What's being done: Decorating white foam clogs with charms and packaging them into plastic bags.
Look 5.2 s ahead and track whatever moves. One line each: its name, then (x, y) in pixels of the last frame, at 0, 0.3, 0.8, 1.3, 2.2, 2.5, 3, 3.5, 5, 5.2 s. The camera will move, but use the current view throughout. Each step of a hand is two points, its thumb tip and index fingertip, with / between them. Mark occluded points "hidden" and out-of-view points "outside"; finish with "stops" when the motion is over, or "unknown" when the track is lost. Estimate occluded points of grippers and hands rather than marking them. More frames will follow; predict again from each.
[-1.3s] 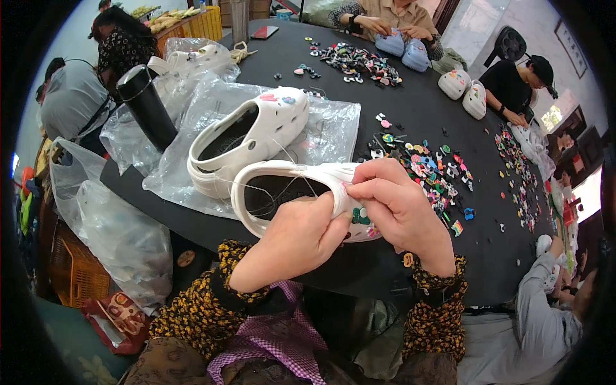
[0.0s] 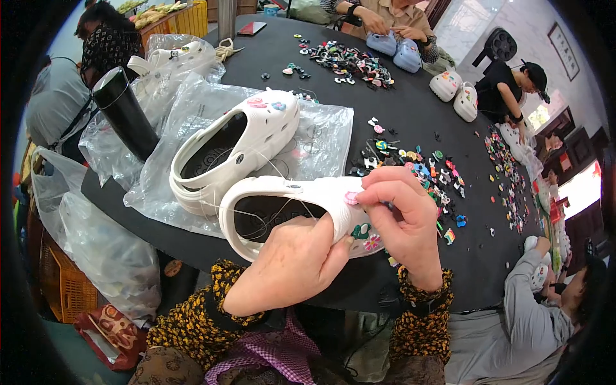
white clog with green charm: (306, 210) (307, 210) (306, 211) (303, 210) (308, 206) (308, 224) (297, 249) stops
white clog with pink charms: (237, 146) (237, 146) (237, 146) (237, 146) (237, 146) (237, 146) (237, 146) (247, 138) (306, 158) (305, 157)
small pink charm: (351, 198) (353, 198) (350, 204) (347, 207) (348, 190) (320, 182) (323, 214) stops
left hand: (345, 242)/(330, 230) (346, 242)/(331, 232) (347, 246)/(337, 232) (345, 245)/(340, 234) (343, 229)/(334, 221) (313, 219)/(322, 203) (258, 153)/(243, 171) (252, 138)/(229, 144) (298, 198)/(291, 192) (300, 197)/(284, 186)
right hand: (369, 201)/(363, 197) (374, 204)/(366, 201) (369, 211)/(357, 202) (367, 220)/(353, 212) (375, 212)/(361, 194) (454, 190)/(454, 175) (466, 160)/(463, 150) (390, 166)/(384, 160) (396, 187)/(390, 179) (399, 187)/(395, 180)

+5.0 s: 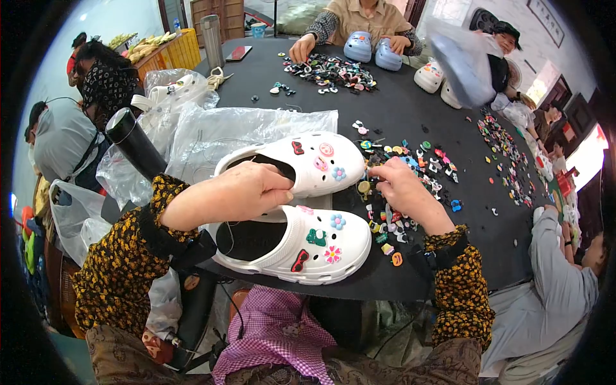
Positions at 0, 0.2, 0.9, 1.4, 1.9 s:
small dark charm: hidden hidden (352, 141) (343, 147) (340, 151)
left hand: (286, 200)/(281, 197) (288, 199)/(275, 193) (324, 151)/(307, 161) (320, 154)/(311, 162) (320, 156)/(320, 160)
right hand: (382, 182)/(376, 175) (385, 182)/(380, 175) (355, 148)/(358, 141) (345, 155)/(347, 144) (344, 158)/(347, 150)

